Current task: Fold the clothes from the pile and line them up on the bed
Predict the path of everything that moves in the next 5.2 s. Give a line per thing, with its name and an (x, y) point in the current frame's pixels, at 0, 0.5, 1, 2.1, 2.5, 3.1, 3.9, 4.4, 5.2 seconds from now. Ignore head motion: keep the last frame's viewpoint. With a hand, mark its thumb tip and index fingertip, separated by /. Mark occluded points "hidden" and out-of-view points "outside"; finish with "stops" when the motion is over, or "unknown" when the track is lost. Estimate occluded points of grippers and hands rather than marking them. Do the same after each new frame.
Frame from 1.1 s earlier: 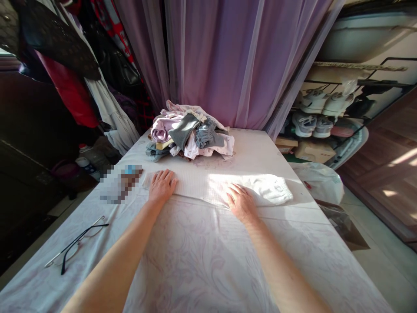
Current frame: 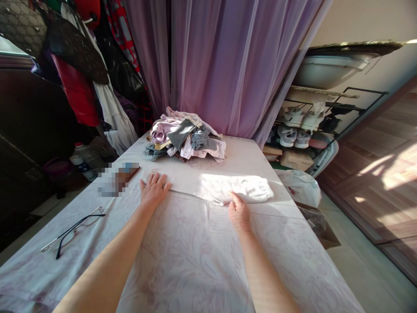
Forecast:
right hand: (233, 202)/(225, 192) (230, 203)/(222, 195) (229, 204)/(221, 197) (228, 205)/(221, 201) stops

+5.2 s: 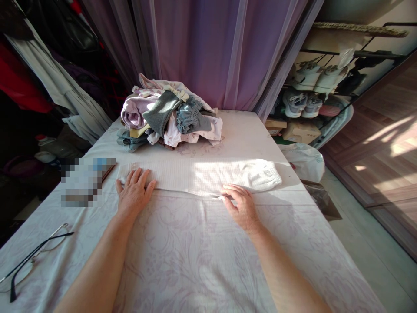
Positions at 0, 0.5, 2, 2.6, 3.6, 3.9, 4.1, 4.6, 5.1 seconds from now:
right hand: (225, 196)/(221, 194) (226, 194)/(221, 197) (232, 193)/(230, 184) stops

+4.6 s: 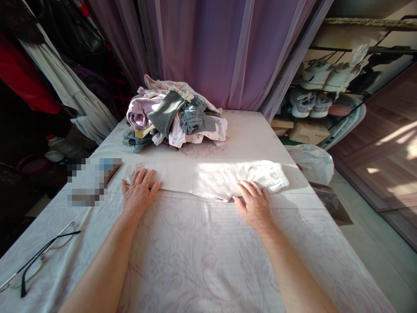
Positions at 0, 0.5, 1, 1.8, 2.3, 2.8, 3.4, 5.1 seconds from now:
right hand: (236, 195)/(235, 186) (236, 195)/(236, 186) (236, 196)/(235, 186) (236, 195)/(234, 186) (283, 175)/(286, 170) (280, 171)/(282, 168) (279, 174)/(282, 171) (267, 168)/(261, 165)

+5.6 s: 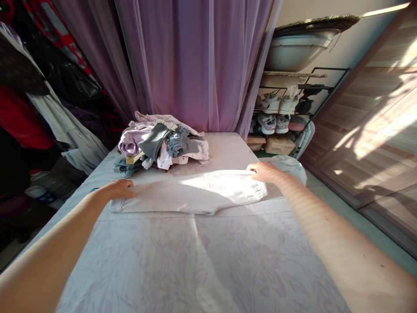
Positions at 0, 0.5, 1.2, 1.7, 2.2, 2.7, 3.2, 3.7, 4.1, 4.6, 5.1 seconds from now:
white ribbed pants: (190, 193) (190, 195) (190, 200) (195, 200) (194, 200) (195, 200) (193, 200) stops
left hand: (133, 194)/(130, 191) (111, 210)/(117, 206) (106, 206)/(112, 202) (127, 204)/(121, 199) (112, 205)/(117, 202) (146, 204)/(141, 193) (155, 203)/(151, 191) (180, 211)/(178, 196) stops
right hand: (253, 178)/(247, 175) (266, 191)/(258, 189) (266, 202)/(258, 203) (265, 203)/(258, 203) (265, 204)/(257, 203) (265, 204)/(258, 202) (267, 198)/(261, 193) (262, 191)/(261, 189) (264, 189)/(264, 183) (206, 179)/(203, 176) (202, 176)/(201, 178)

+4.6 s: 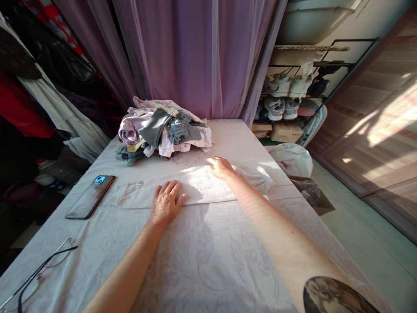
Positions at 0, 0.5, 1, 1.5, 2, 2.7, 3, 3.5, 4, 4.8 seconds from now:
left hand: (183, 195)/(181, 185) (183, 195)/(181, 184) (183, 194)/(181, 185) (142, 185)/(142, 180) (142, 181)/(141, 181) (157, 194)/(151, 182) (193, 199)/(190, 184) stops
right hand: (208, 167)/(205, 164) (204, 164)/(204, 166) (194, 197)/(193, 196) (195, 201)/(193, 201) (195, 201)/(192, 203) (212, 188)/(207, 187) (211, 190)/(210, 179) (233, 193)/(230, 183) (241, 180)/(237, 172) (208, 212)/(203, 197)

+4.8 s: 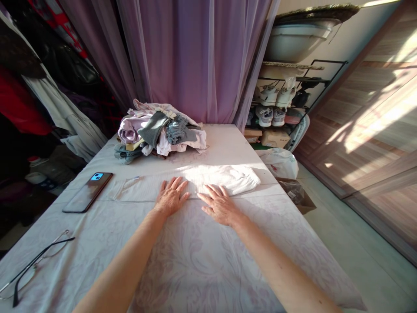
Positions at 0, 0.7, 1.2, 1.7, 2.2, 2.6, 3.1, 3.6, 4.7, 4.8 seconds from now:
left hand: (188, 193)/(187, 182) (177, 194)/(175, 183) (145, 200)/(140, 190) (144, 200)/(138, 191) (109, 200)/(108, 190) (107, 202)/(111, 192) (110, 203)/(117, 193) (110, 201)/(116, 193) (131, 201)/(132, 191) (131, 201)/(132, 191)
right hand: (201, 207)/(197, 194) (242, 196)/(242, 186) (243, 197)/(240, 188) (245, 197)/(243, 188) (222, 202)/(218, 194) (161, 204)/(157, 201) (161, 199)/(160, 201) (160, 201)/(157, 201) (242, 172)/(250, 167) (245, 171)/(249, 166)

